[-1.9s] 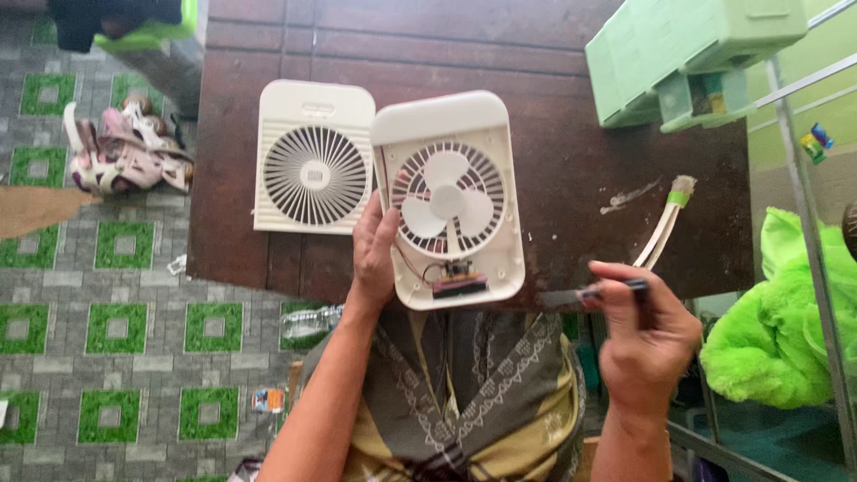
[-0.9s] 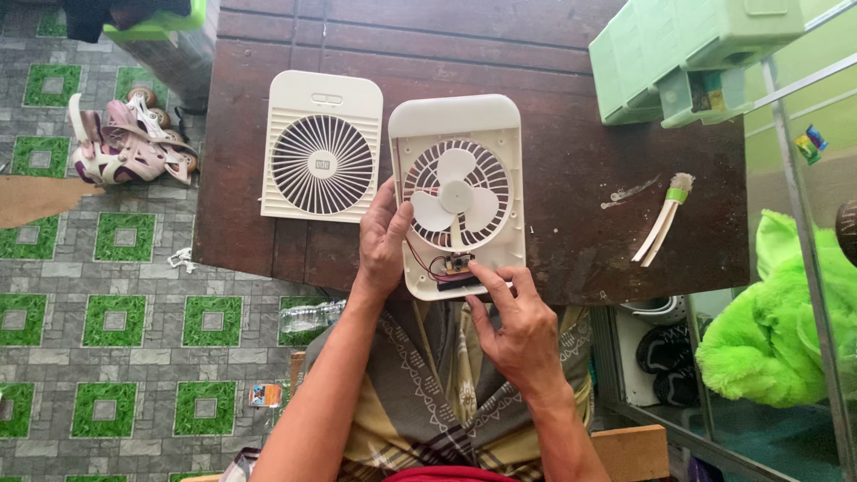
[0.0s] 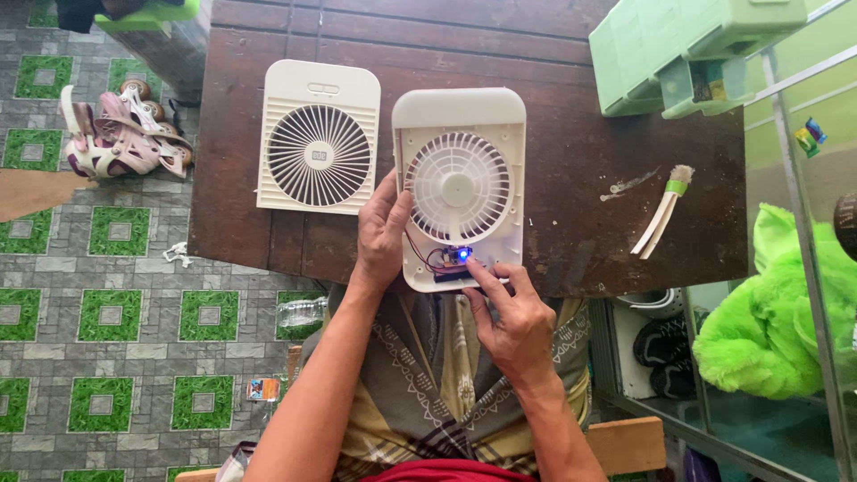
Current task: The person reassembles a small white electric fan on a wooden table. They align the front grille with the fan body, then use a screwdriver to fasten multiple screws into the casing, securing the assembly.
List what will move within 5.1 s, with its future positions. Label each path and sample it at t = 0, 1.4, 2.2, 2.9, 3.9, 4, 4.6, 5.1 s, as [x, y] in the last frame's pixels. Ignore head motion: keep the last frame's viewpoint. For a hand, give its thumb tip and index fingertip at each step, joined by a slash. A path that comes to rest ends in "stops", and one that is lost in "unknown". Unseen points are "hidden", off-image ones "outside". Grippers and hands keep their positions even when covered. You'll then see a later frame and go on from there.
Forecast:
white fan body with blades: [458, 190] [466, 190] [464, 189] [461, 189] [570, 226] [611, 242] [692, 260] [641, 246]
small black-handled screwdriver: [503, 288] [489, 298] [535, 284] hidden hidden hidden hidden hidden
left hand: [408, 196]/[411, 162] [415, 202]/[415, 161] [414, 197]/[415, 161] [411, 197]/[414, 162] [506, 235]/[510, 189] [534, 244]/[545, 208] [532, 230]/[536, 224] [444, 151]/[437, 151]
right hand: [468, 292]/[471, 259] [464, 291]/[478, 262] [514, 262]/[521, 247] [494, 282]/[503, 268] [604, 274]/[595, 262] [651, 289]/[642, 280] [724, 314]/[701, 307] [681, 298]/[664, 284]

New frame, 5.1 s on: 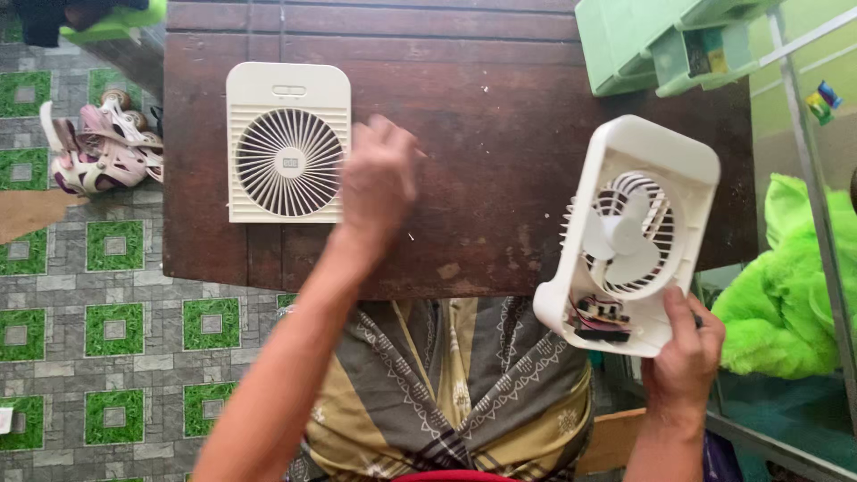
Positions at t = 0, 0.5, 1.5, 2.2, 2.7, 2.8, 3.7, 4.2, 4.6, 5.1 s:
white fan body with blades: [632, 237] [561, 232] [551, 228] [521, 238] [520, 230] [510, 231] [499, 225] [494, 231] [491, 232] [484, 232]
small black-handled screwdriver: hidden [625, 315] [607, 308] [588, 309] [586, 300] [578, 296] [574, 290] [572, 294] [570, 294] [563, 290]
small silver screw: [485, 88] [485, 88] [485, 88] [485, 88] [485, 88] [485, 88] [376, 112] [387, 136] stops
left hand: [416, 150]/[407, 150] [369, 64]/[354, 63] [409, 238]/[408, 219] [381, 116]/[380, 120] [402, 94]/[398, 80] [439, 87]/[446, 86] [364, 108]/[364, 109] [356, 93]/[363, 98] [303, 201]/[300, 182] [404, 232]/[405, 210]
right hand: [674, 292]/[657, 277] [604, 287]/[584, 276] [588, 281]/[565, 269] [566, 281]/[547, 271] [565, 276]/[545, 265] [557, 273]/[540, 262] [551, 269]/[539, 257] [549, 269]/[535, 255] [548, 268]/[533, 259] [541, 263]/[524, 256]

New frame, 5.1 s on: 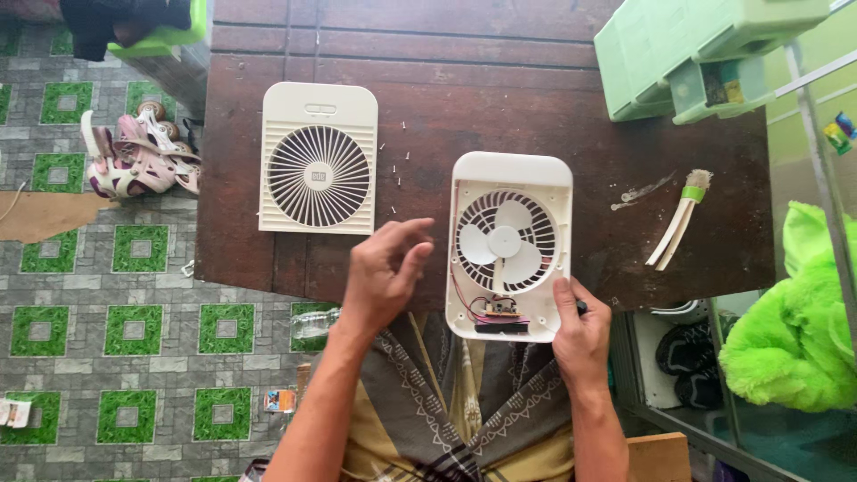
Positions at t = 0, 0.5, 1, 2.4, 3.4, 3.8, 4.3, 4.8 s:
white fan body with blades: [509, 246] [491, 216] [500, 222] [512, 210] [512, 210] [512, 210] [494, 212] [494, 211]
white front grille cover: [319, 159] [319, 159] [319, 159] [322, 178] [483, 315] [505, 244] [487, 226] [487, 220]
small black-handled screwdriver: [580, 307] [565, 271] [578, 283] [595, 282] [608, 332] [601, 303] [566, 276] [566, 267]
left hand: [427, 243]/[428, 222] [440, 250]/[423, 206] [341, 243]/[271, 227] [252, 234]/[252, 211] [406, 256]/[399, 255] [459, 264]/[446, 220] [465, 255]/[421, 205] [466, 249]/[420, 200]
right hand: [559, 279]/[542, 271] [547, 248]/[528, 240] [571, 255]/[546, 241] [589, 253]/[559, 235] [570, 311]/[552, 286] [573, 267]/[567, 243] [545, 246]/[551, 223] [544, 238]/[553, 215]

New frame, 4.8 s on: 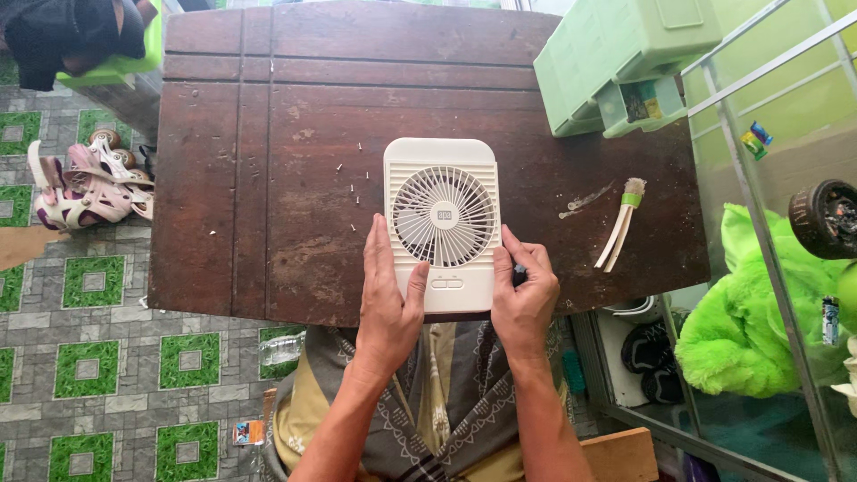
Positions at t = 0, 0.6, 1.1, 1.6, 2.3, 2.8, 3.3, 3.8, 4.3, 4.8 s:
white fan body with blades: [442, 224] [442, 225] [441, 226] [441, 225] [423, 273] [451, 308] [444, 331] [438, 335] [435, 336] [437, 325]
white front grille cover: [443, 233] [442, 234] [442, 234] [442, 233] [427, 287] [444, 320] [440, 343] [438, 347] [432, 348] [433, 338]
small black-handled screwdriver: [518, 273] [515, 273] [513, 269] [517, 264] [522, 288] [541, 269] [531, 283] [520, 285] [517, 290] [521, 299]
left hand: [422, 262]/[376, 217] [408, 268]/[380, 221] [408, 266]/[381, 222] [402, 267]/[383, 222] [384, 279]/[389, 239] [403, 302]/[415, 251] [378, 280]/[411, 259] [385, 277]/[411, 265] [392, 287]/[411, 271] [388, 299]/[410, 265]
right hand: [496, 247]/[503, 225] [492, 246]/[502, 224] [491, 246]/[495, 230] [492, 246]/[485, 233] [501, 284]/[496, 264] [515, 250]/[500, 265] [502, 266]/[494, 287] [495, 271]/[482, 282] [488, 273]/[481, 279] [487, 288]/[480, 272]

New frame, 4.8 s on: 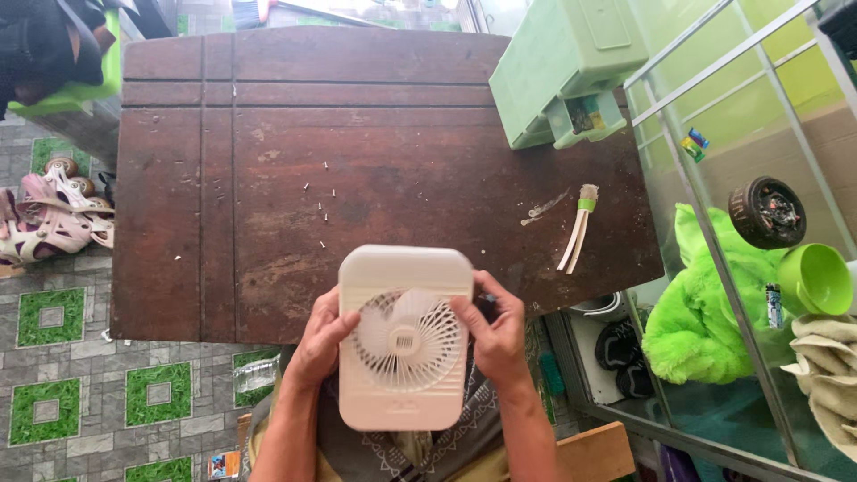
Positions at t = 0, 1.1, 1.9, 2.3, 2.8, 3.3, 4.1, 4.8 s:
white fan body with blades: [404, 336] [398, 283] [456, 250] [492, 249] [419, 236] [415, 227] [418, 216] [412, 220]
white front grille cover: [404, 349] [399, 298] [464, 269] [466, 267] hidden hidden hidden hidden
small black-handled screwdriver: [486, 305] [475, 308] hidden hidden [445, 360] [479, 325] [470, 305] [464, 302]
left hand: [359, 314]/[380, 280] [363, 319]/[374, 272] [435, 319]/[432, 272] [477, 353]/[429, 265] [407, 296]/[397, 257] [402, 281]/[396, 247] [393, 268]/[360, 240] [385, 269]/[358, 250]
right hand: [453, 297]/[447, 282] [446, 305]/[437, 291] [486, 343]/[498, 309] [492, 326]/[549, 301] [416, 343]/[444, 300] [450, 308]/[472, 269] [443, 290]/[466, 253] [437, 293]/[458, 254]

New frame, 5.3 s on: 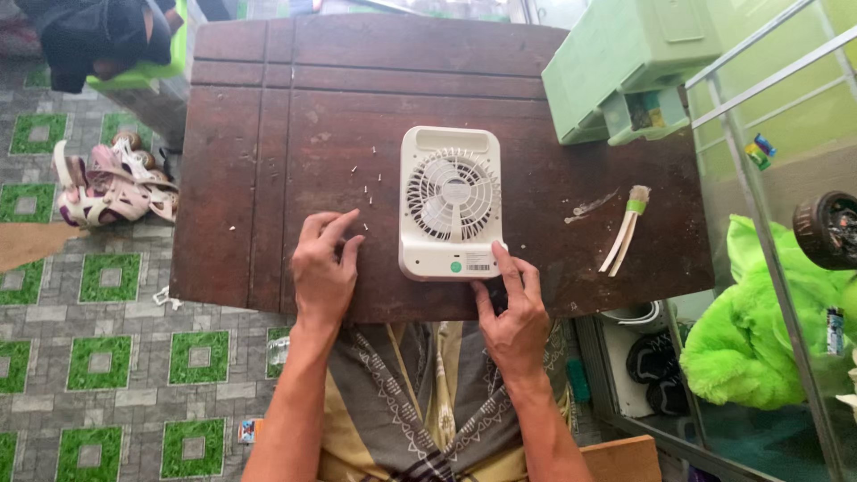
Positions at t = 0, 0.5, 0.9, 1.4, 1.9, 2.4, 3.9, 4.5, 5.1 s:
small black-handled screwdriver: [498, 297] [510, 304] [504, 261] [438, 262] [439, 265] [430, 270] [449, 265] [453, 272] [447, 281]
small silver screw: [364, 226] [366, 226] [379, 229] [407, 258] [412, 261] [410, 263] [416, 259] [414, 266] [412, 268]
left hand: [358, 236]/[354, 214] [366, 223]/[362, 219] [375, 235]/[371, 228] [407, 257]/[400, 252] [409, 261]/[405, 253] [407, 265]/[404, 255] [405, 264]/[408, 253] [409, 269]/[399, 251] [408, 271]/[406, 253]
right hand: [475, 285]/[496, 245] [479, 289]/[504, 250] [494, 266]/[492, 251] [437, 271]/[439, 247] [437, 275]/[439, 254] [431, 276]/[432, 256] [452, 270]/[454, 250] [457, 277]/[460, 258] [452, 290]/[451, 267]

